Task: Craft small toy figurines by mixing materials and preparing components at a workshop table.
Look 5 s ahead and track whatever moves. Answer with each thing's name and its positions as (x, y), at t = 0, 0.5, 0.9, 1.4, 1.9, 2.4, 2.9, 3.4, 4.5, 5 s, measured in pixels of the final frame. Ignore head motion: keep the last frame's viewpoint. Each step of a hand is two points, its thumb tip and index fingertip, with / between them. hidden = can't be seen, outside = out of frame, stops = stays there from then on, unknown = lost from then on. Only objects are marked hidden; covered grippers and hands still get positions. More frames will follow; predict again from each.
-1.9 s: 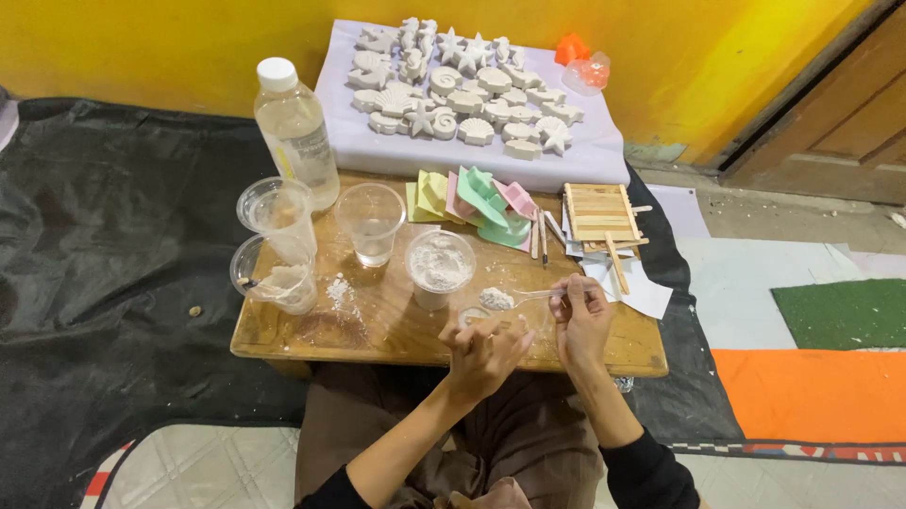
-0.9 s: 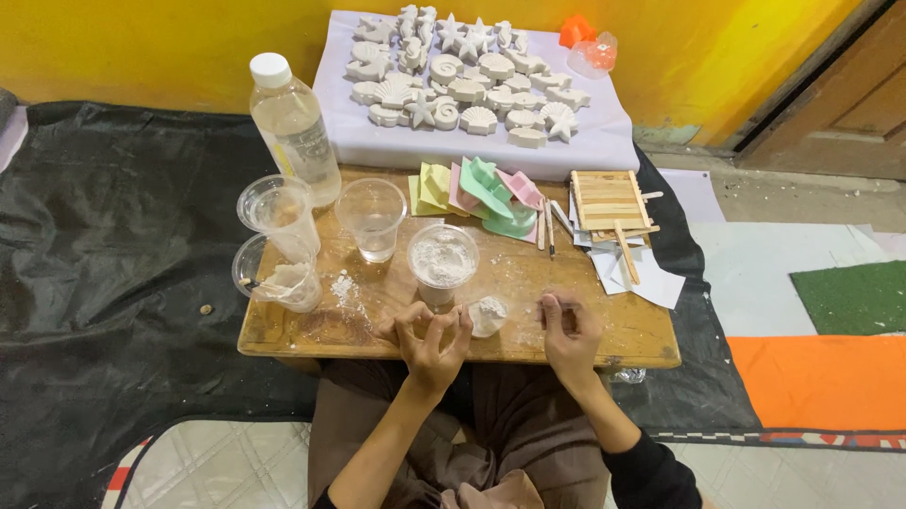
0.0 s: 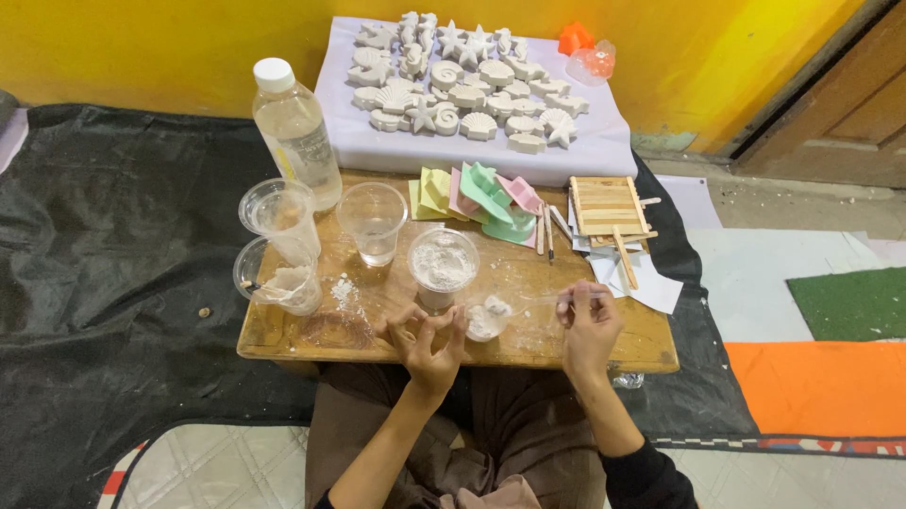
clear plastic spoon: (532, 298) (476, 255) (460, 263) (475, 272) (477, 178) (385, 143) hidden hidden hidden hidden
plastic cup of white powder: (443, 267) (443, 267) (443, 267) (444, 263) (446, 181) (373, 144) (374, 151) (384, 158) stops
wooden stirring stick: hidden hidden hidden (465, 316) (465, 316) (465, 316) (465, 316) (465, 316) (514, 328) (517, 313)
left hand: (455, 308)/(450, 323) (453, 314)/(438, 333) (465, 323)/(449, 322) (406, 300)/(410, 266) (415, 227)/(333, 199) (400, 218)/(338, 193) (401, 227)/(337, 200) (415, 313)/(415, 273) (507, 344)/(488, 303) (506, 344)/(491, 303)
right hand: (582, 285)/(574, 292) (486, 250)/(480, 261) (463, 283)/(464, 274) (428, 294)/(436, 212) (428, 199)/(453, 115) (354, 155)/(381, 89) (353, 167)/(384, 107) (483, 239)/(469, 215) (521, 324)/(520, 319) (527, 313)/(526, 310)

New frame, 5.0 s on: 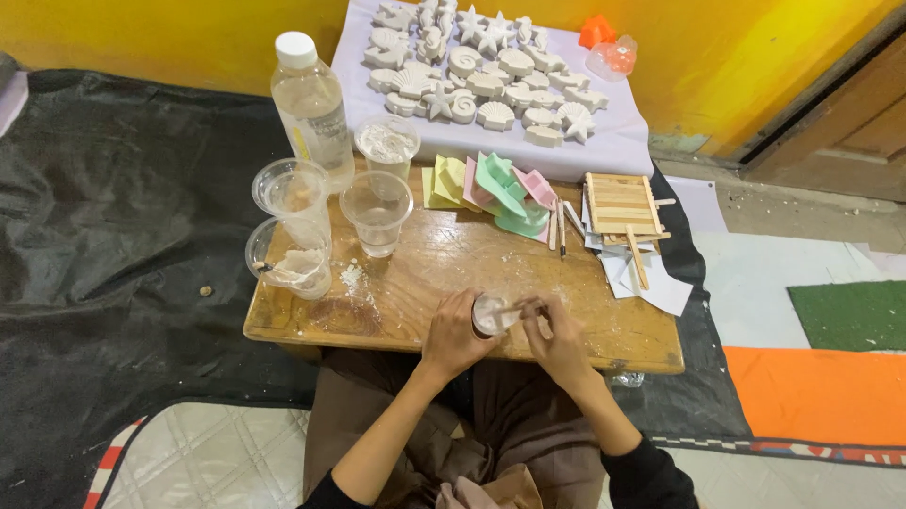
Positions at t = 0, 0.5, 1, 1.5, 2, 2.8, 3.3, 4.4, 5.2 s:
right hand: (522, 309)/(521, 306) (524, 302)/(524, 301) (511, 300)/(508, 294) (511, 309)/(508, 307) (517, 315)/(512, 316) (510, 300)/(502, 295) (512, 305)/(514, 304) (525, 300)/(519, 296) (519, 305)/(516, 297)

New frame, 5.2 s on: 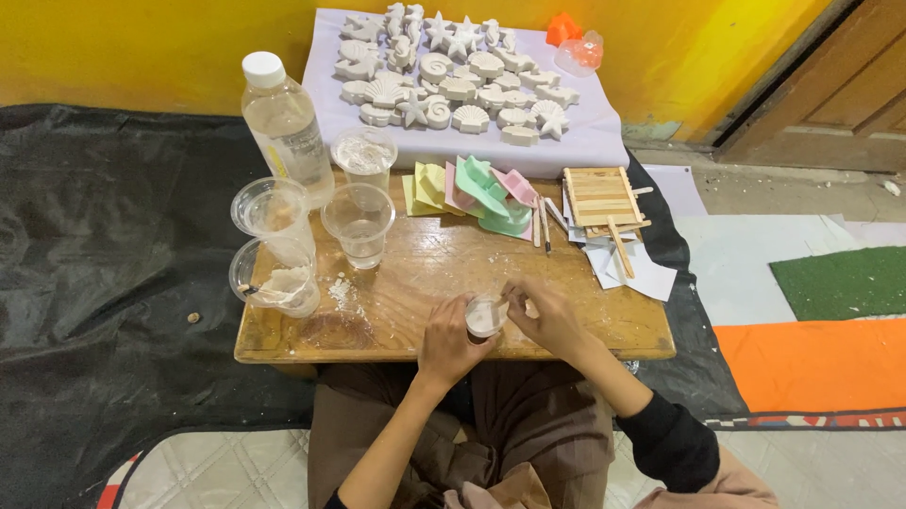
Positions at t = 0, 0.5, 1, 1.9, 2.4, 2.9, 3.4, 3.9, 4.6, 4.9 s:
wooden stirring stick: (504, 307) (485, 305) (488, 308) (486, 317) (503, 320) (478, 303) (501, 321) (498, 309) (501, 319) (481, 311)
right hand: (506, 301)/(502, 294) (489, 298)/(485, 293) (496, 307)/(493, 303) (483, 314)/(476, 309) (505, 312)/(498, 313) (489, 293)/(482, 290) (503, 317)/(499, 316) (505, 311)/(502, 308) (505, 312)/(503, 312) (488, 310)/(483, 304)

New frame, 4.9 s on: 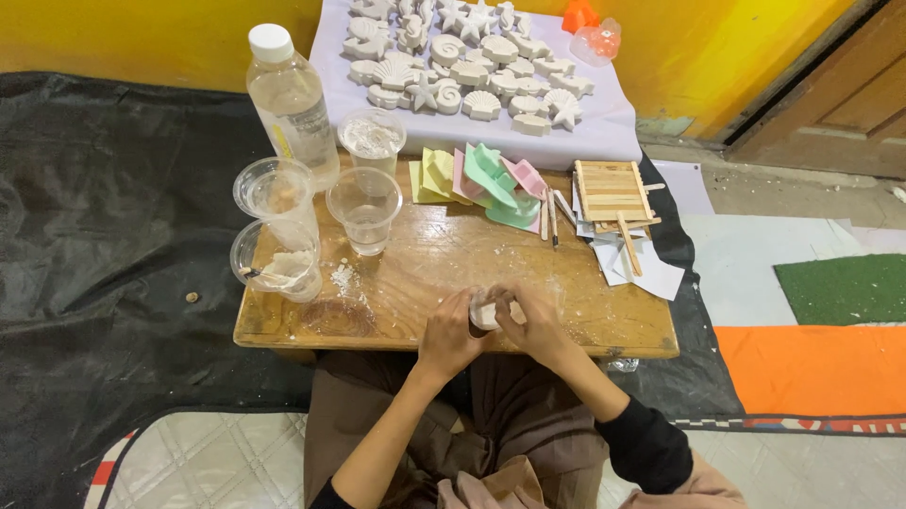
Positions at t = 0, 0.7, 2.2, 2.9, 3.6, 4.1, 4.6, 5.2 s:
wooden stirring stick: (487, 301) (492, 314) (507, 299) (501, 311) (484, 297) (503, 304) (486, 297) (502, 291)
right hand: (494, 301)/(489, 295) (497, 307)/(497, 307) (508, 293)/(507, 291) (509, 312)/(500, 307) (486, 291)/(482, 289) (510, 313)/(500, 304) (495, 291)/(488, 283) (509, 289)/(509, 281)

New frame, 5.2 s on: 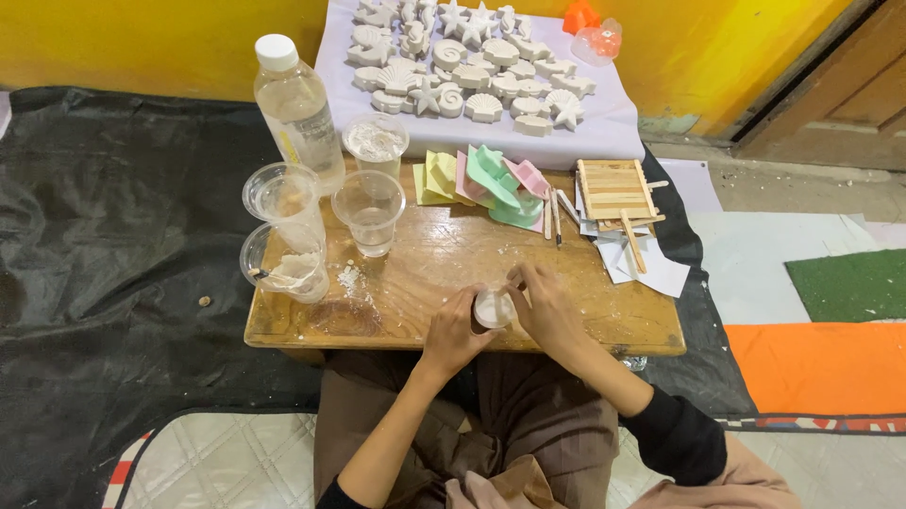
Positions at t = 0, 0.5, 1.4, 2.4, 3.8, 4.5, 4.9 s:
wooden stirring stick: (505, 290) (494, 297) (510, 305) (513, 313) (502, 307) (504, 313) (498, 313)
right hand: (512, 288)/(512, 280) (498, 292)/(501, 291) (524, 297)/(518, 301) (517, 304)/(519, 313) (509, 304)/(515, 311) (507, 310)/(511, 312) (503, 313)/(502, 303)

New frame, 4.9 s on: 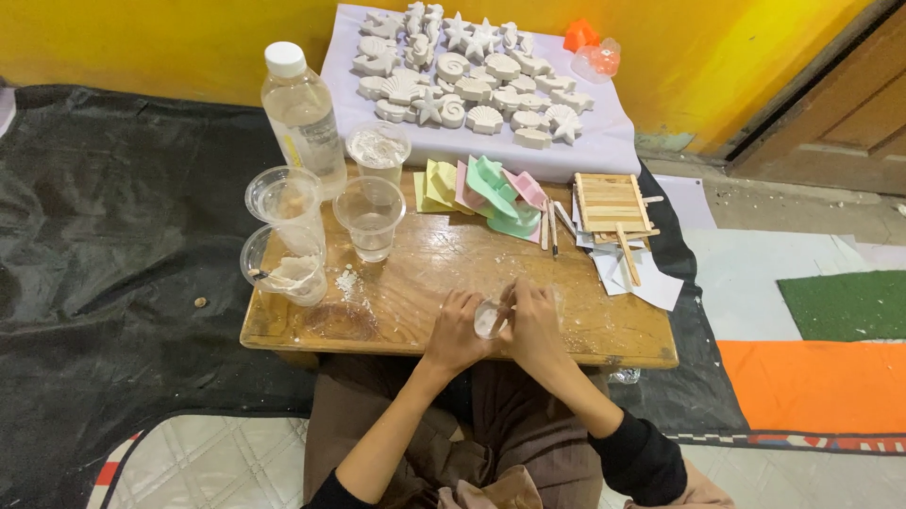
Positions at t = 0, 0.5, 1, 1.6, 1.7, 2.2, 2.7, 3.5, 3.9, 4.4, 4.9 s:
small clear mixing cup: (490, 320) (491, 317) (487, 317) (482, 315) (481, 315) (482, 315) (484, 316) (469, 320) stops
wooden stirring stick: (501, 317) (505, 312) (490, 303) (490, 305) (487, 297) (489, 297) (497, 307) stops
white paper piece: (657, 287) (657, 287) (657, 287) (657, 287) (657, 287) (657, 287) (657, 287) (657, 287) (657, 287) (641, 296) (566, 266)
left hand: (510, 335)/(489, 309) (509, 336)/(487, 307) (509, 337)/(486, 302) (500, 336)/(477, 300) (501, 335)/(475, 301) (502, 332)/(477, 297) (497, 336)/(476, 300) (436, 313)/(450, 260) (467, 260)/(454, 257) (492, 265)/(478, 267) (506, 268)/(494, 270)
right hand: (506, 317)/(506, 307) (510, 309)/(512, 305) (497, 296)/(503, 296) (493, 297)/(498, 300) (488, 295)/(493, 296) (494, 294)/(497, 296) (492, 303)/(497, 305) (548, 344)/(554, 335) (626, 291)/(640, 286) (648, 309)/(667, 310) (571, 283)/(589, 271)

